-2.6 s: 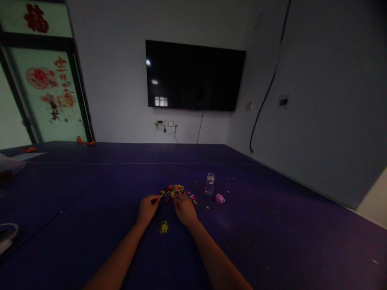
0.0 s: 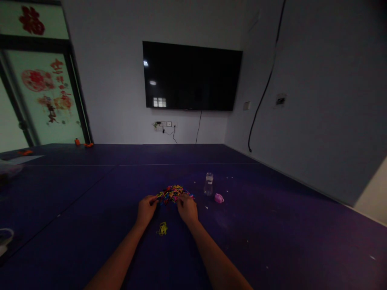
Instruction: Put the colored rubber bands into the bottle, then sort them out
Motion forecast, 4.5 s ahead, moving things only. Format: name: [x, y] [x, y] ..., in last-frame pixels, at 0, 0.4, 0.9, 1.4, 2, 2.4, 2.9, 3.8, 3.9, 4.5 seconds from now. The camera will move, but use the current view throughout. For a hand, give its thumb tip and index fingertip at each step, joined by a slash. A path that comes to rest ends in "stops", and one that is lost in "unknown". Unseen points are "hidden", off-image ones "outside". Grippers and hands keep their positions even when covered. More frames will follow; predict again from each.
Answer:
left hand: [157, 200]/[160, 198] [158, 205]/[162, 201] [155, 202]/[160, 201] [156, 204]/[160, 198] [159, 204]/[163, 205] [159, 205]/[163, 207] [157, 206]/[163, 205] [156, 207]/[164, 206] [156, 207]/[165, 206] [156, 213]/[163, 212]
right hand: [179, 200]/[175, 203] [174, 206]/[171, 209] [174, 206]/[170, 206] [175, 206]/[171, 203] [177, 204]/[171, 202] [179, 201]/[173, 203] [192, 195]/[188, 194] [197, 202]/[192, 201] [197, 203]/[192, 200] [172, 216]/[161, 214]

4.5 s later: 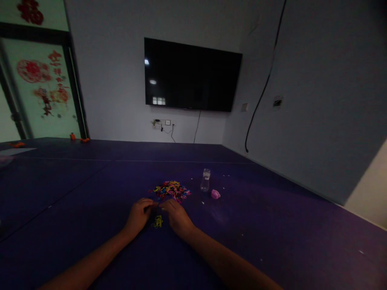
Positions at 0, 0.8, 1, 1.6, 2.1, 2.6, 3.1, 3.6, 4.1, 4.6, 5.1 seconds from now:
left hand: [152, 207]/[158, 206] [149, 220]/[157, 218] [149, 216]/[156, 215] [152, 209]/[156, 207] [160, 202]/[168, 199] [160, 203]/[165, 197] [160, 202]/[164, 200] [156, 197]/[162, 192] [156, 198]/[162, 192] [155, 198]/[162, 193] [155, 199]/[161, 198]
right hand: [168, 210]/[156, 208] [161, 222]/[153, 210] [167, 219]/[154, 209] [171, 211]/[159, 203] [178, 197]/[175, 197] [170, 204]/[163, 199] [166, 206]/[163, 197] [169, 202]/[165, 196] [171, 201]/[166, 196] [173, 197]/[168, 192] [170, 202]/[166, 203]

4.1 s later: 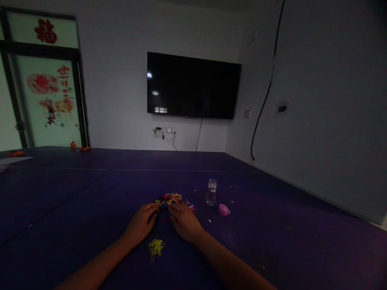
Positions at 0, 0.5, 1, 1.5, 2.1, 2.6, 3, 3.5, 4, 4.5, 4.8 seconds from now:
left hand: [155, 214]/[162, 207] [154, 214]/[162, 208] [154, 216]/[161, 214] [155, 220]/[163, 219] [158, 218]/[168, 213] [160, 223]/[168, 226] [158, 221]/[167, 219] [160, 217]/[163, 220] [161, 221]/[162, 224] stops
right hand: [172, 218]/[166, 212] [175, 213]/[169, 207] [171, 219]/[167, 220] [172, 217]/[168, 216] [182, 211]/[175, 209] [182, 210]/[177, 212] [183, 207]/[178, 209] [186, 207]/[179, 209] [184, 206]/[176, 207] [178, 210]/[173, 210] [176, 211]/[167, 209]

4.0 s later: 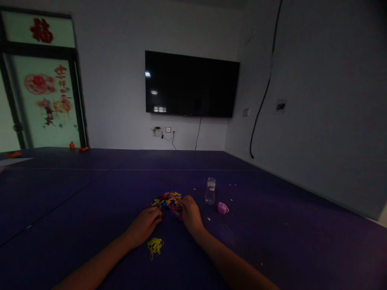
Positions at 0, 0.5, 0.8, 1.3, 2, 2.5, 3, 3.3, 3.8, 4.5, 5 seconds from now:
right hand: [183, 205]/[175, 206] [178, 209]/[172, 209] [175, 210]/[166, 208] [176, 210]/[168, 209] [173, 215]/[166, 212] [182, 205]/[177, 207] [183, 209]/[176, 208] [183, 207]/[176, 207] [183, 210]/[175, 214] [181, 209]/[175, 208] [181, 206]/[176, 207]

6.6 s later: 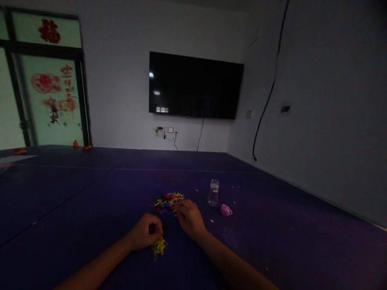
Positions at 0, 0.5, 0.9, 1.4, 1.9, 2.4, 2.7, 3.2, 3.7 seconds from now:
yellow rubber band: hidden hidden hidden hidden hidden [156, 200] [154, 198] [155, 199] [162, 230]
left hand: [163, 233]/[159, 239] [156, 208]/[154, 224] [156, 208]/[160, 207] [154, 206]/[159, 202] [157, 204]/[162, 197] [157, 200]/[159, 197] [156, 198]/[157, 196] [157, 196]/[156, 196] [164, 229]/[167, 230]
right hand: [178, 211]/[171, 209] [168, 239]/[157, 235] [166, 237]/[156, 236] [165, 231]/[159, 226] [172, 218]/[163, 215] [172, 218]/[163, 216] [172, 219]/[162, 216] [171, 219]/[162, 216] [173, 217]/[165, 214]

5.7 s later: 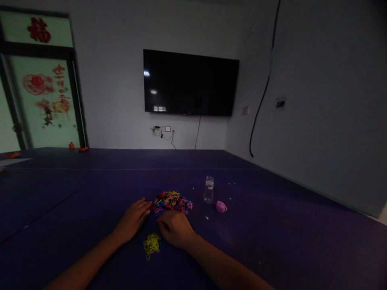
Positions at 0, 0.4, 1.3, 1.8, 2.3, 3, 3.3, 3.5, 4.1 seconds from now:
left hand: [149, 212]/[154, 205] [147, 208]/[151, 202] [151, 214]/[156, 206] [154, 220]/[157, 221] [151, 210]/[156, 209] [153, 211]/[161, 210] [154, 211]/[162, 208] stops
right hand: [161, 225]/[156, 225] [161, 225]/[156, 225] [161, 225]/[157, 226] [164, 220]/[160, 220] [180, 207]/[172, 206] [178, 211]/[169, 211] [178, 211]/[171, 208] stops

